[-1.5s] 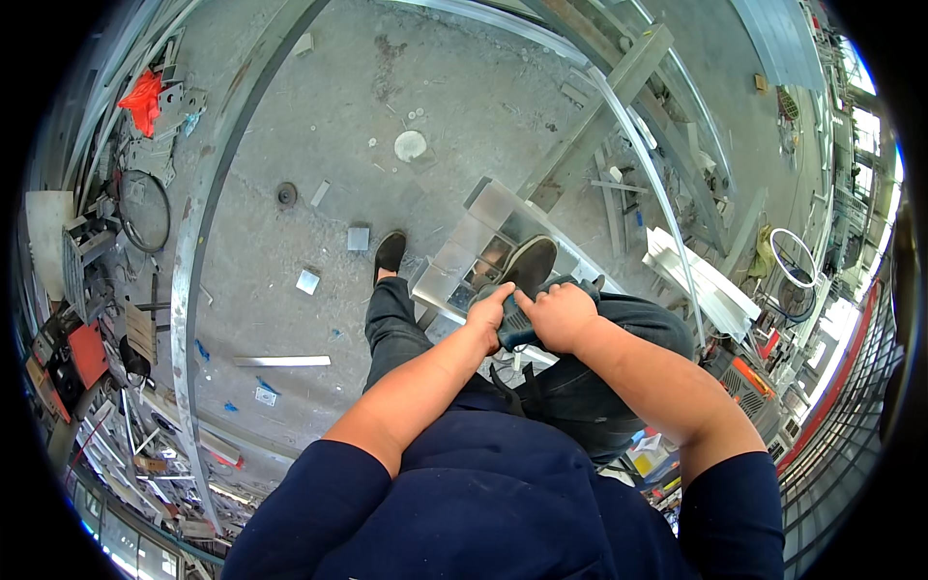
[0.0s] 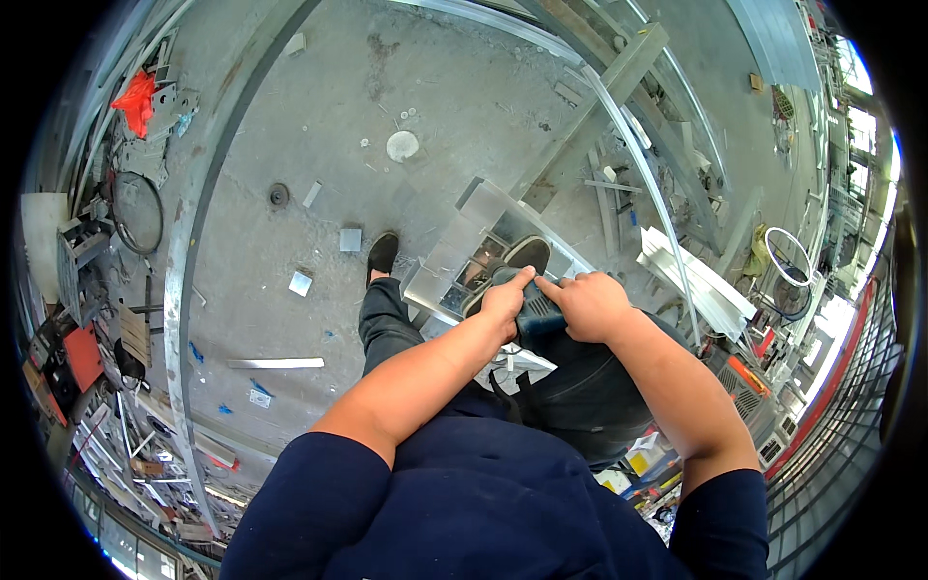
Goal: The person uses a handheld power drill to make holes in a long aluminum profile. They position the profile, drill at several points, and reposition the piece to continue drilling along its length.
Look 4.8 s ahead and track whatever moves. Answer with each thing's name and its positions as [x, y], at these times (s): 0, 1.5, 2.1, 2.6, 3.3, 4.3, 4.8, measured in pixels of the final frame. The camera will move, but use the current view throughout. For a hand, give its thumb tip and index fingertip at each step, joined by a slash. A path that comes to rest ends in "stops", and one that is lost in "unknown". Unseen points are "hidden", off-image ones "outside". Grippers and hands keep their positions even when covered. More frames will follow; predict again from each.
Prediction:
right hand: [576, 316]/[545, 280] [559, 299]/[534, 266] [560, 300]/[531, 266] [558, 299]/[536, 267] [560, 298]/[536, 267] [561, 294]/[541, 270] [568, 297]/[540, 268]

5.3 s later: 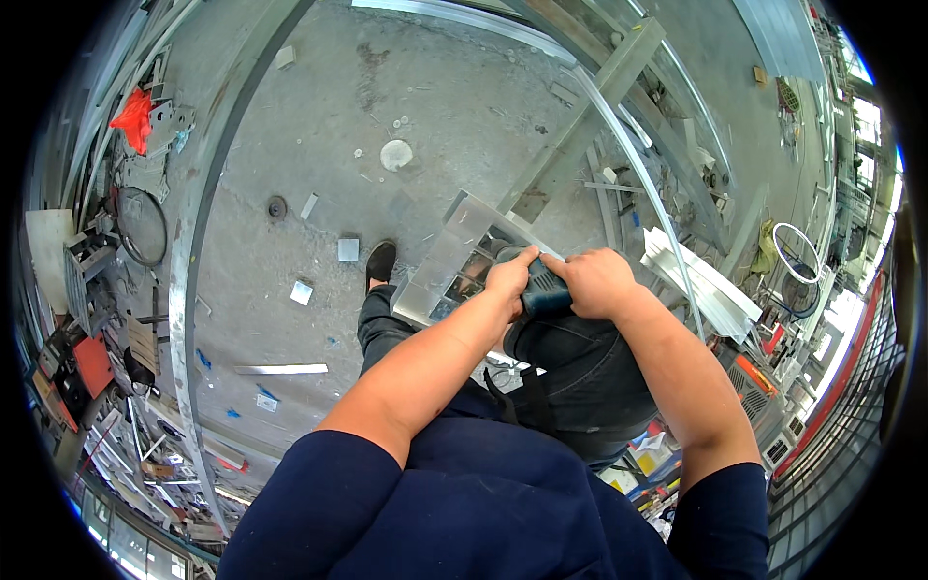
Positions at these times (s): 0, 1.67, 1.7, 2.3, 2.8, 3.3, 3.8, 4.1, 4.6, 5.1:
left hand: [535, 245]/[538, 262] [533, 241]/[537, 256] [533, 241]/[537, 256] [530, 244]/[535, 255] [530, 239]/[536, 255] [530, 240]/[537, 255] [530, 239]/[536, 255] [530, 240]/[536, 254] [532, 238]/[539, 252] [524, 231]/[533, 243]

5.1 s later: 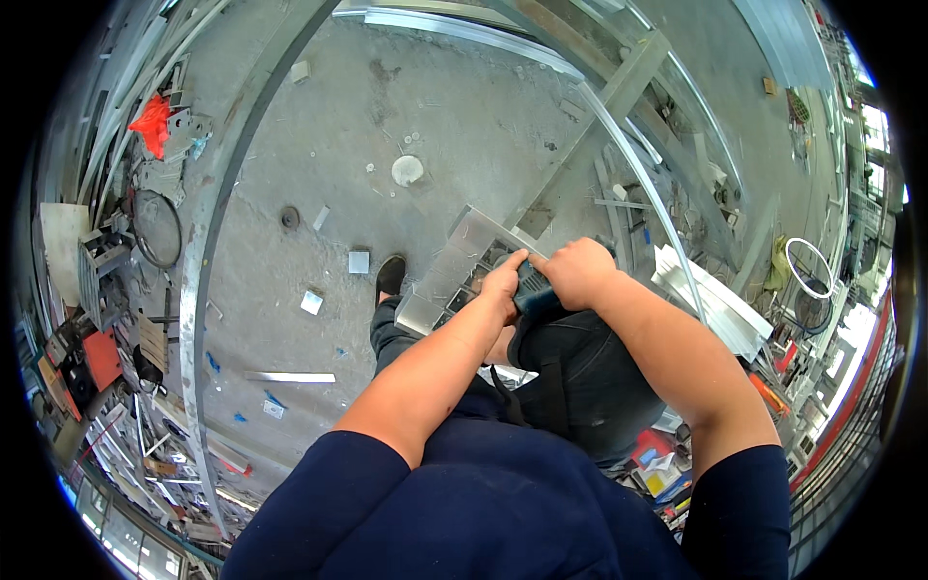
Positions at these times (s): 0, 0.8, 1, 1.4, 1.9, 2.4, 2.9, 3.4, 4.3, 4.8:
blue corded power drill: [532, 286] [676, 378] [580, 476] [496, 517] [467, 512] [469, 471] [456, 476] [425, 490] [436, 490] [411, 490]
left hand: [523, 244]/[533, 256] [310, 278]/[306, 292] [236, 310]/[234, 321] [337, 282]/[334, 280] [297, 292]/[292, 295] [364, 334]/[356, 327] [493, 391]/[484, 379] [494, 357]/[485, 346] [547, 382]/[540, 372] [569, 428]/[565, 419]
right hand: [569, 284]/[543, 257] [667, 405]/[680, 393] [571, 496]/[582, 497] [483, 531]/[486, 536] [458, 529]/[458, 533] [466, 491]/[465, 491] [457, 497]/[452, 494] [424, 505]/[421, 506] [439, 506]/[435, 506] [413, 502]/[409, 505]

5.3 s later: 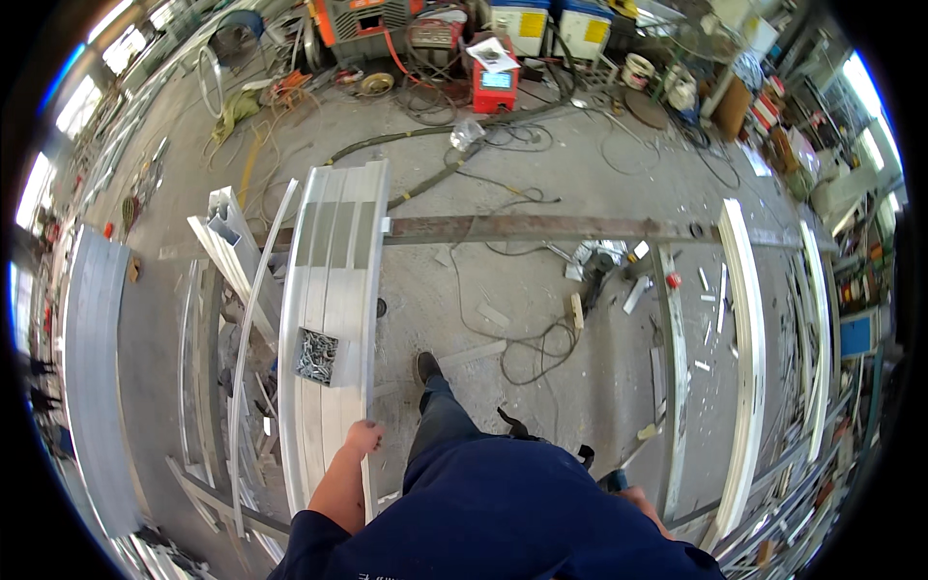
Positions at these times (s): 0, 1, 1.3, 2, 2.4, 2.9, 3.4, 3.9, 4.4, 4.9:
blue corded power drill: [615, 483] [352, 142] [330, 155] [329, 170] [321, 174] stops
galvanized steel plate: [362, 235] [362, 235] [362, 235] [362, 235] [384, 247] [383, 245] [385, 244] [381, 243] [373, 240] [367, 236]
left hand: [384, 427]/[382, 432] [355, 394]/[361, 404] [366, 364]/[370, 377] [361, 298]/[366, 311] [385, 275]/[390, 288] [382, 273]/[382, 277] [386, 276]/[387, 282] [384, 275]/[385, 281] [366, 282]/[366, 293] [355, 275]/[361, 279]
right hand: [610, 499]/[616, 499] [406, 163]/[398, 154] [382, 172]/[358, 161] [386, 173]/[369, 166] [395, 211]/[397, 210] [400, 210]/[401, 211] [399, 210]/[401, 210] [395, 209]/[395, 210] [385, 205]/[387, 205] [365, 205]/[367, 208]

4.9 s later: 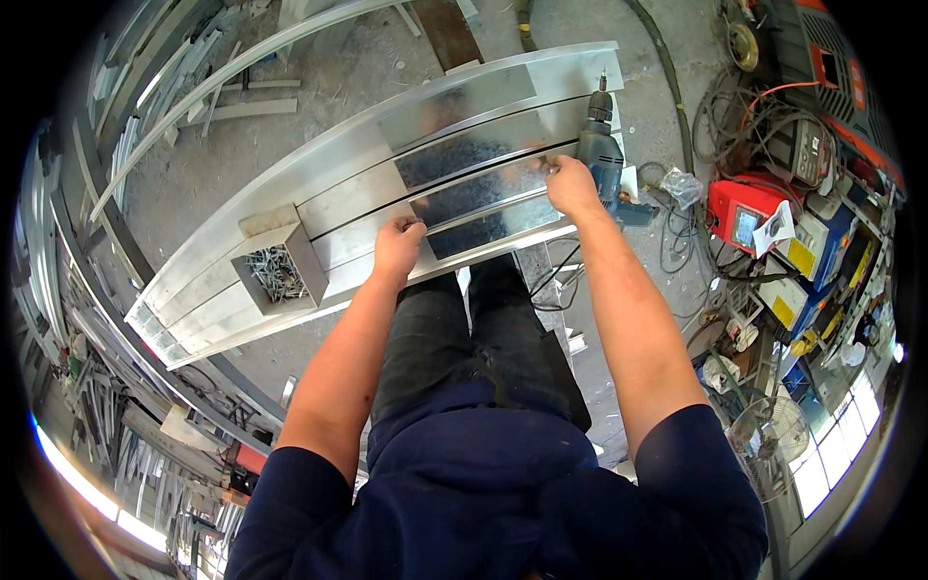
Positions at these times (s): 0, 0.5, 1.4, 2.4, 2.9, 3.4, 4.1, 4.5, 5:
left hand: [422, 226]/[422, 222] [419, 230]/[420, 225] [402, 191]/[403, 181] [396, 194]/[401, 187] [397, 197]/[403, 189] [422, 234]/[424, 226] [407, 243]/[409, 242] [411, 264]/[407, 261] [407, 266]/[403, 260]
right hand: [554, 172]/[550, 163] [555, 169]/[550, 162] [551, 141]/[552, 129] [546, 144]/[546, 135] [549, 143]/[538, 134] [551, 175]/[556, 173] [558, 193]/[561, 185] [627, 98]/[623, 110] [639, 97]/[629, 112]

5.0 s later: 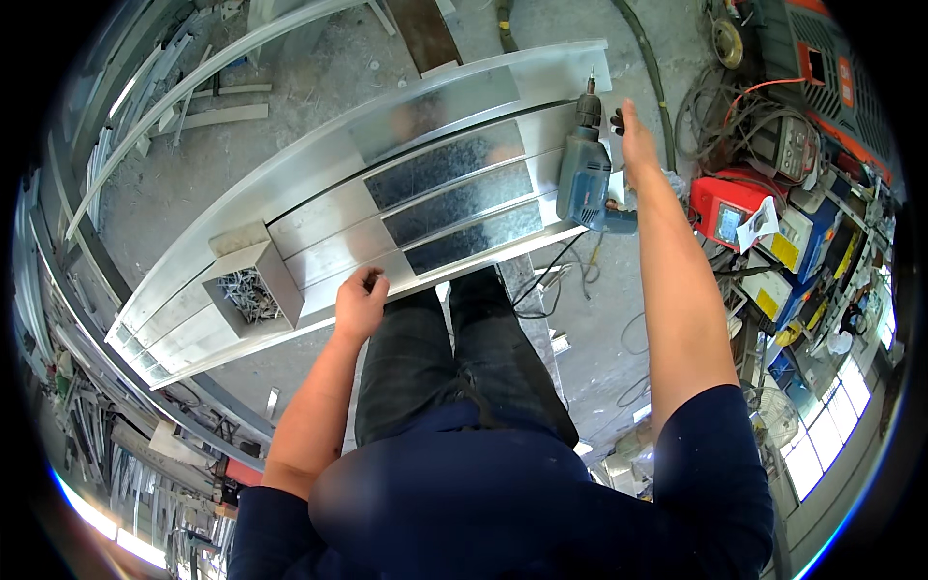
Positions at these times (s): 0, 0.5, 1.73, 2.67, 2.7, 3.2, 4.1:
left hand: [384, 281]/[381, 274] [319, 152]/[280, 140] [415, 281]/[397, 269] [419, 278]/[407, 266] [419, 278]/[407, 266] [418, 276]/[407, 267] [397, 247]/[391, 229]
right hand: [628, 99]/[615, 114] [625, 61]/[611, 76] [532, 238]/[545, 219] [536, 224]/[537, 215] [536, 224]/[536, 215] [539, 222]/[540, 216] [529, 197]/[535, 182]

